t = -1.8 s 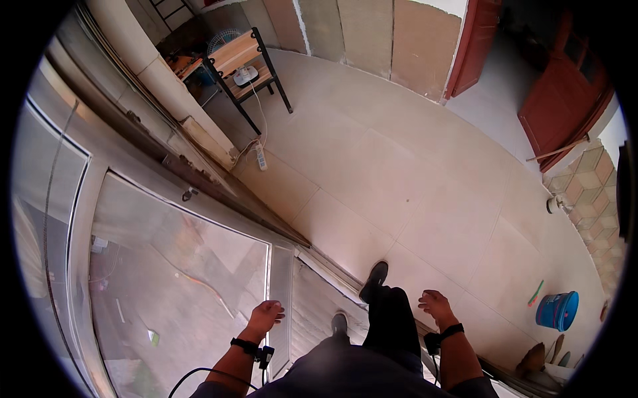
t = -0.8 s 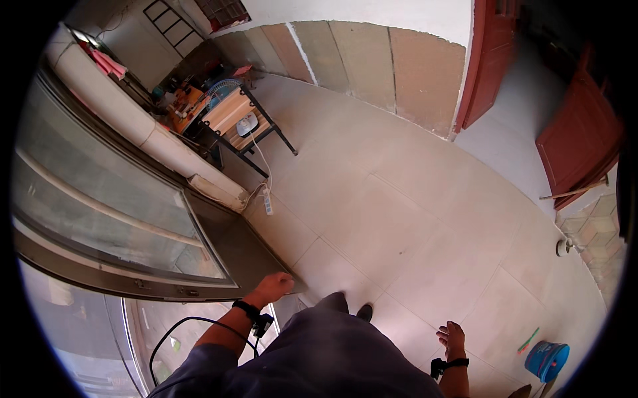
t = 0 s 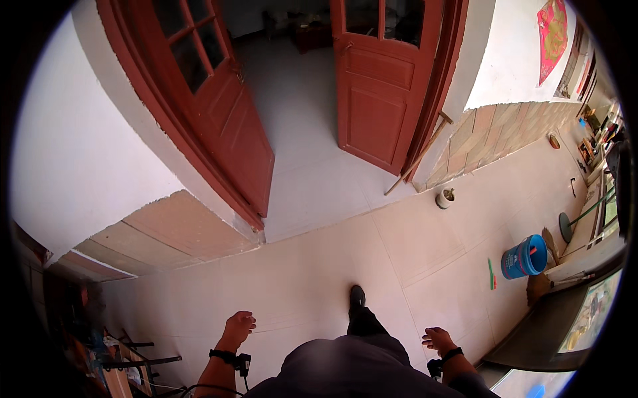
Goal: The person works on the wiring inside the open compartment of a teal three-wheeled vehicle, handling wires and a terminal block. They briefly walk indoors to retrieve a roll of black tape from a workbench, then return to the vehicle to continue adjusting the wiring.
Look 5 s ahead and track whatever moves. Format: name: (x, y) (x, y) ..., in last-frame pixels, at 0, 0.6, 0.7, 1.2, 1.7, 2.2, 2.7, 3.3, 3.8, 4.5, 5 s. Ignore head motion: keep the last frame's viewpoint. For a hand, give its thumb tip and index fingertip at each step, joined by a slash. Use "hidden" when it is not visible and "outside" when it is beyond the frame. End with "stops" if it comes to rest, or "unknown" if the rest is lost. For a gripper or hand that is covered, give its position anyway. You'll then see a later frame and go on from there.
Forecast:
left hand: (250, 321)/(253, 319) (252, 209)/(252, 219) (251, 176)/(250, 185) (274, 89)/(273, 92) (280, 65)/(275, 71) (301, 52)/(298, 55) (344, 40)/(342, 42) (388, 35)/(387, 36) (428, 39)/(427, 40) (457, 44)/(456, 45) (484, 52)/(483, 53)
right hand: (427, 329)/(425, 330) (384, 180)/(385, 186) (375, 166)/(377, 173) (305, 89)/(308, 92) (333, 77)/(334, 81) (364, 63)/(364, 68) (387, 57)/(387, 61) (425, 55)/(424, 61) (451, 58)/(450, 63) (488, 63)/(488, 67) (497, 61)/(497, 64)

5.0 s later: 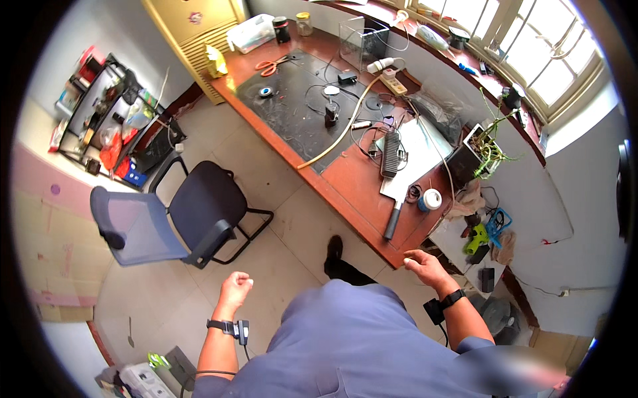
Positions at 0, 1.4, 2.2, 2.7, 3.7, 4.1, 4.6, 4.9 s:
roll of black tape with blue core: (266, 93) (266, 93) (266, 93) (266, 93) (266, 93) (267, 93) (280, 91) (323, 89)
left hand: (252, 281)/(248, 277) (290, 134)/(287, 133) (288, 133)/(285, 131) (290, 132)/(288, 131) (278, 121)/(276, 119) (263, 107)/(264, 90) (281, 101)/(280, 93) (314, 94)/(326, 99)
right hand: (405, 261)/(405, 254) (394, 180)/(401, 188) (400, 159)/(405, 166) (387, 177)/(394, 184) (375, 192)/(381, 196) (375, 185)/(381, 188) (371, 175)/(379, 178) (352, 148)/(362, 143)

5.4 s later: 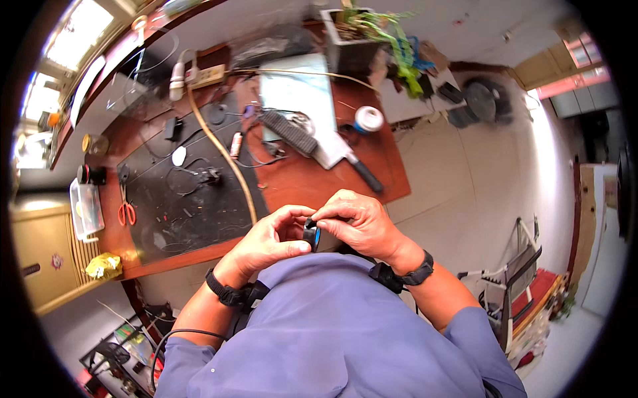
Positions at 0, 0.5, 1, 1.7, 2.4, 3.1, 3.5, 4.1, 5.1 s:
roll of black tape with blue core: (312, 237) (437, 243) (491, 232) (545, 218) (556, 159) (542, 140) (553, 146) (574, 193) (588, 147)
left hand: (311, 248)/(315, 213) (425, 250)/(424, 225) (477, 237)/(480, 222) (540, 222)/(532, 215) (554, 164)/(545, 166) (540, 146)/(531, 149) (545, 150)/(537, 147) (535, 144)/(529, 140) (558, 111)/(555, 110)
right hand: (325, 225)/(320, 220) (454, 246)/(454, 243) (468, 251)/(490, 221) (531, 229)/(541, 211) (550, 173)/(550, 159) (540, 156)/(534, 139) (550, 157)/(546, 143) (568, 196)/(569, 195) (585, 149)/(585, 148)

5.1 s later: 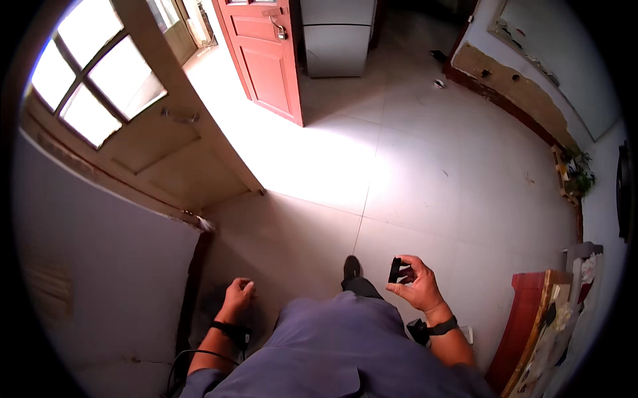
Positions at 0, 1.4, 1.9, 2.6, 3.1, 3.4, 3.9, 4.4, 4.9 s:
roll of black tape with blue core: (395, 271) (214, 45) (181, 52) (127, 78) (110, 89) (101, 96) (92, 105) (90, 106) (100, 105)
aluminum-framed glass door: hidden (81, 142) (81, 142) (81, 142) (81, 142) (73, 102) (66, 115) (63, 128) (66, 138)
left hand: (253, 284)/(251, 283) (210, 87)/(210, 96) (158, 107)/(161, 114) (118, 132)/(119, 138) (89, 90)/(86, 89) (87, 90)/(84, 87) (76, 103)/(74, 100) (64, 123)/(60, 120) (55, 135)/(53, 133)
right hand: (387, 287)/(396, 259) (214, 48)/(212, 44) (180, 54)/(180, 52) (128, 78)/(127, 79) (110, 90)/(110, 90) (101, 96)/(101, 95) (90, 106)/(92, 105) (89, 108)/(90, 106) (99, 107)/(101, 105)

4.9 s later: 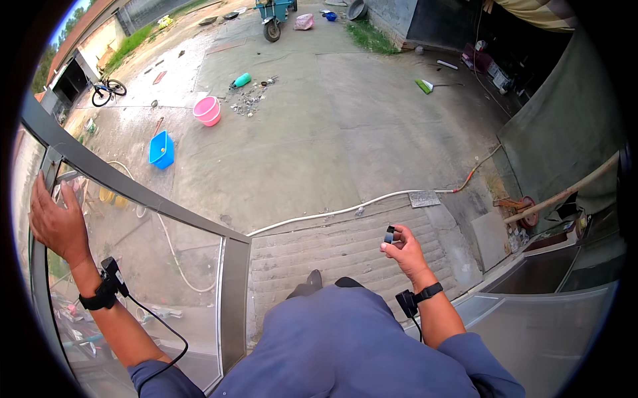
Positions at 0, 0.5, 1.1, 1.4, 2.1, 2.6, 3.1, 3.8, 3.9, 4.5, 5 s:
roll of black tape with blue core: (390, 235) (373, 170) (367, 113) (365, 88) (359, 36) (359, 19) (348, 3) outside outside outside outside
aluminum-framed glass door: (125, 274) (149, 267) hidden hidden hidden hidden hidden hidden hidden hidden hidden
left hand: (54, 186)/(39, 174) (213, 218)/(208, 206) (243, 198)/(237, 197) (269, 105)/(266, 104) (297, 61)/(292, 63) (311, 25)/(308, 26) (313, 20)/(310, 22) outside outside outside outside
right hand: (382, 245)/(390, 227) (368, 178)/(373, 168) (362, 116)/(368, 114) (361, 90)/(366, 90) (357, 37)/(360, 37) (357, 20)/(360, 21) (348, 3)/(349, 4) outside outside outside outside

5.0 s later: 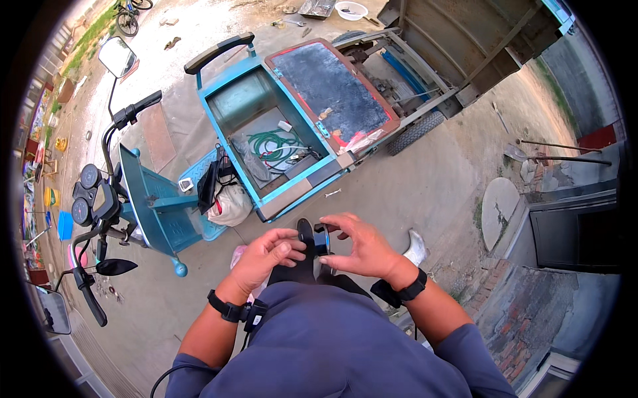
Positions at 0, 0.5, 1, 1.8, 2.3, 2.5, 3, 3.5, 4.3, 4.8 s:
roll of black tape with blue core: (322, 241) (359, 119) (339, 108) stops
left hand: (285, 242)/(291, 234) (227, 168)/(217, 170) (235, 159)/(226, 162) (237, 158)/(225, 162) (237, 158)/(224, 163) (236, 156)/(222, 158) (289, 169)/(288, 160) (294, 172)/(298, 166) (293, 166)/(295, 160) (294, 170)/(295, 165)
right hand: (326, 260)/(324, 219) (360, 132)/(363, 113) (345, 118)/(343, 102) (328, 161)/(323, 157) (334, 176)/(329, 172) (333, 175)/(328, 171) (334, 177)/(328, 170) (335, 178)/(329, 171) (336, 178)/(330, 172) (301, 148)/(299, 139)

